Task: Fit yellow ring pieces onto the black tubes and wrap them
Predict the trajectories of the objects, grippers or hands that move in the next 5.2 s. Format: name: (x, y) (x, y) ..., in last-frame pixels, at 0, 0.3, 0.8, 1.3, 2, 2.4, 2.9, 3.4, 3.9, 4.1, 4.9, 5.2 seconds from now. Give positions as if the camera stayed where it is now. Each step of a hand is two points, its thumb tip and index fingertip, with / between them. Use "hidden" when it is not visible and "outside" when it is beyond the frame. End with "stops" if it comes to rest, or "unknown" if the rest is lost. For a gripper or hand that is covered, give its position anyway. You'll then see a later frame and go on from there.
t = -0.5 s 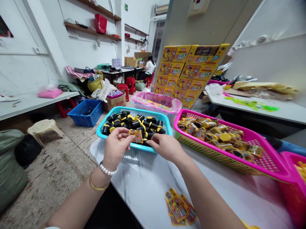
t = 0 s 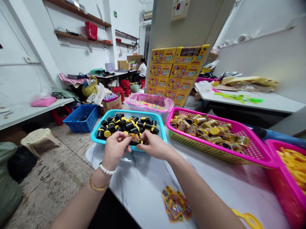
black tube with yellow cap: (145, 142) (144, 136) (149, 132) (154, 130) (153, 131) (165, 123) (190, 114) (178, 115) (178, 117) (181, 115) (177, 118) (184, 114)
yellow printed wrapper sleeve: (134, 137) (137, 137) (139, 130) (143, 129) (143, 131) (152, 123) (177, 112) (174, 115) (176, 117) (180, 113) (175, 118) (183, 114)
left hand: (134, 135)/(128, 138) (139, 136)/(133, 136) (140, 129)/(139, 131) (142, 129)/(141, 130) (143, 130)/(140, 132) (158, 124)/(158, 123) (189, 108)/(182, 109) (179, 102)/(175, 109) (179, 111)/(175, 115) (184, 116)/(183, 111) (179, 111)/(172, 120) (175, 111)/(169, 120)
right hand: (138, 147)/(142, 142) (139, 142)/(143, 138) (151, 133)/(151, 129) (151, 134)/(155, 129) (147, 135)/(153, 130) (160, 128)/(162, 119) (182, 119)/(184, 108) (178, 122)/(185, 113) (180, 121)/(184, 116) (177, 122)/(184, 119) (184, 116)/(177, 116) (186, 117)/(187, 111)

